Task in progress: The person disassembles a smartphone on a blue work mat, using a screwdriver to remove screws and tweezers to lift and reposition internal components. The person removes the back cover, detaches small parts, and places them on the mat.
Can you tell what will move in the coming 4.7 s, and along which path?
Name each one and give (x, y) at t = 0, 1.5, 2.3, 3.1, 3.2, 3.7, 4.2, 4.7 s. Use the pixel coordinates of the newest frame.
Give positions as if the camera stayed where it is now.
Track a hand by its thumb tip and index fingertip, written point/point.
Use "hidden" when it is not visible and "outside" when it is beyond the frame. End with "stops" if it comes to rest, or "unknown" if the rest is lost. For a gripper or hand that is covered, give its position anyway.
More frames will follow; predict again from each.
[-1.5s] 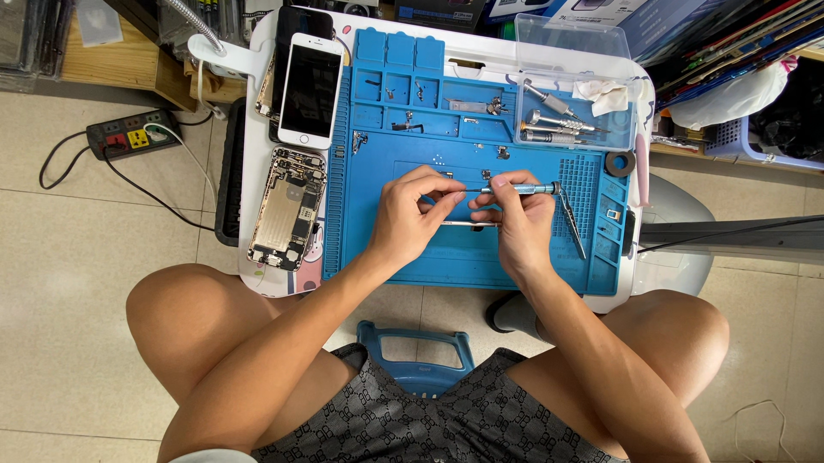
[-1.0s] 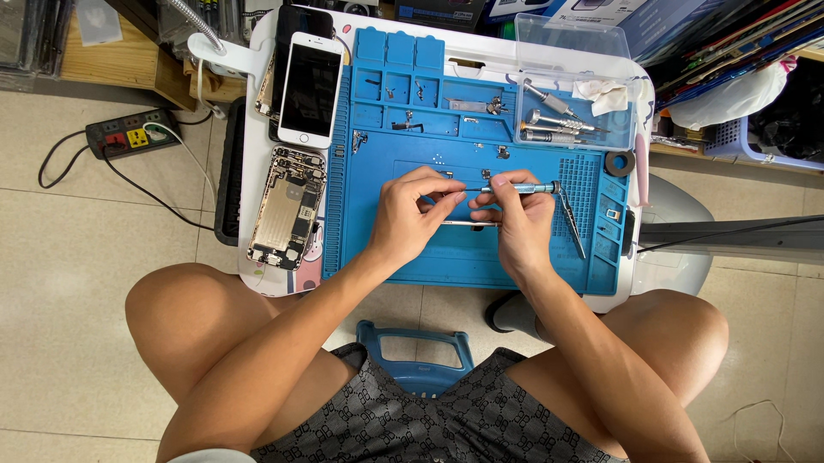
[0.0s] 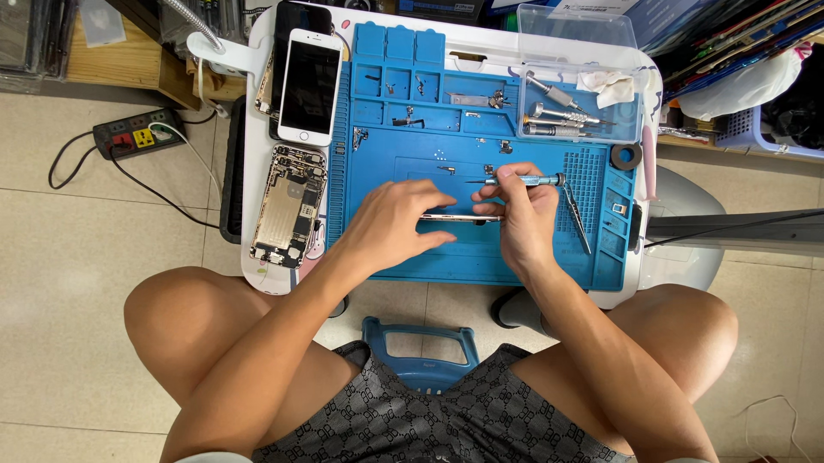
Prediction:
blue precision screwdriver: (525, 180) (491, 202) (489, 204) hidden hidden hidden hidden hidden
left hand: (450, 235)/(452, 203) (439, 211)/(434, 212) stops
right hand: (503, 170)/(497, 178) (468, 195)/(478, 211) (466, 195)/(477, 212) (465, 200)/(465, 206) (465, 200)/(467, 201) stops

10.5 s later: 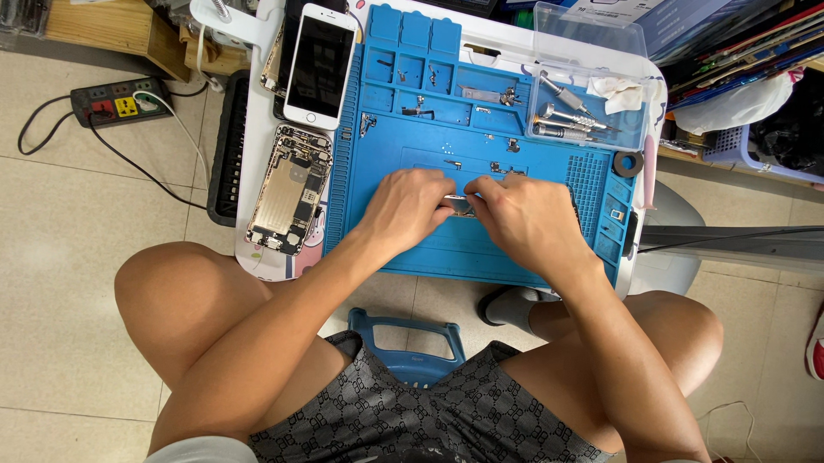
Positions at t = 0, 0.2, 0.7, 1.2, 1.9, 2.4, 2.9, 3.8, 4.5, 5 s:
blue precision screwdriver: hidden hidden hidden hidden (553, 204) (659, 214) (634, 203) (619, 208) stops
metal tweezers: hidden hidden (577, 221) (577, 221) (577, 221) (577, 221) (577, 221) (576, 212) (524, 135) (510, 125)
left hand: (442, 207)/(437, 209) (443, 209)/(437, 208) (443, 207)/(438, 208) (444, 207)/(439, 208) (446, 211)/(444, 206) (467, 226)/(441, 202) (466, 219)/(441, 201) (461, 214)/(441, 201) (444, 210)/(441, 204) (442, 210)/(439, 206)
right hand: (477, 195)/(482, 196) (475, 192)/(483, 198) (474, 195)/(479, 195) (480, 191)/(481, 186) (539, 195)/(538, 197) (649, 208)/(651, 198) (625, 210)/(632, 198) (572, 215)/(581, 212) (519, 132)/(518, 125) (512, 125)/(511, 120)

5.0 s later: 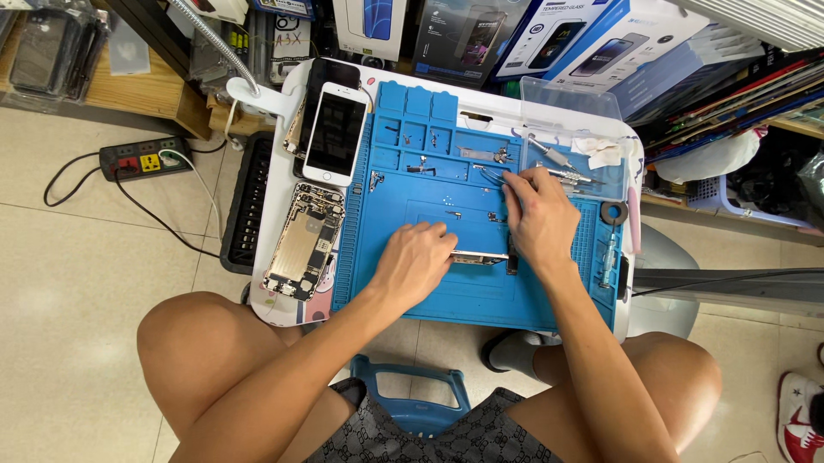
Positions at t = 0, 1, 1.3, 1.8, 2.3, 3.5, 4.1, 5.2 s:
metal tweezers: (506, 184) (505, 182) (504, 183) (506, 186) (505, 188) (505, 281) (479, 285) (477, 283)
right hand: (508, 184)/(507, 179) (507, 181)/(504, 177) (509, 182)/(506, 179) (509, 186)/(504, 181) (507, 188)/(502, 183) (503, 283)/(502, 280) (478, 288)/(479, 288) (475, 284)/(477, 284)

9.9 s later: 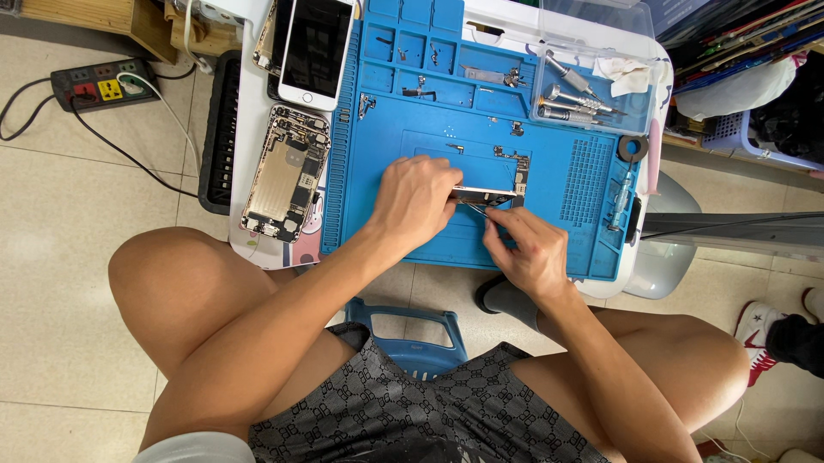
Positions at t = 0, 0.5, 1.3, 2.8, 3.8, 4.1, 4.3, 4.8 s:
metal tweezers: (493, 221) (495, 221) (496, 221) (495, 221) (496, 221) (530, 230) (617, 180) (589, 191)
left hand: (447, 199)/(444, 198) (447, 199)/(445, 198) (447, 198)/(444, 199) (449, 199)/(446, 199) (450, 197)/(446, 197) (445, 203)/(451, 194) (442, 197)/(445, 197) (453, 207)/(459, 189)
right hand: (490, 217)/(486, 214) (491, 216)/(486, 214) (491, 217)/(487, 214) (492, 217)/(488, 215) (491, 217)/(488, 215) (520, 227)/(519, 222) (618, 183)/(628, 174) (591, 204)/(595, 187)

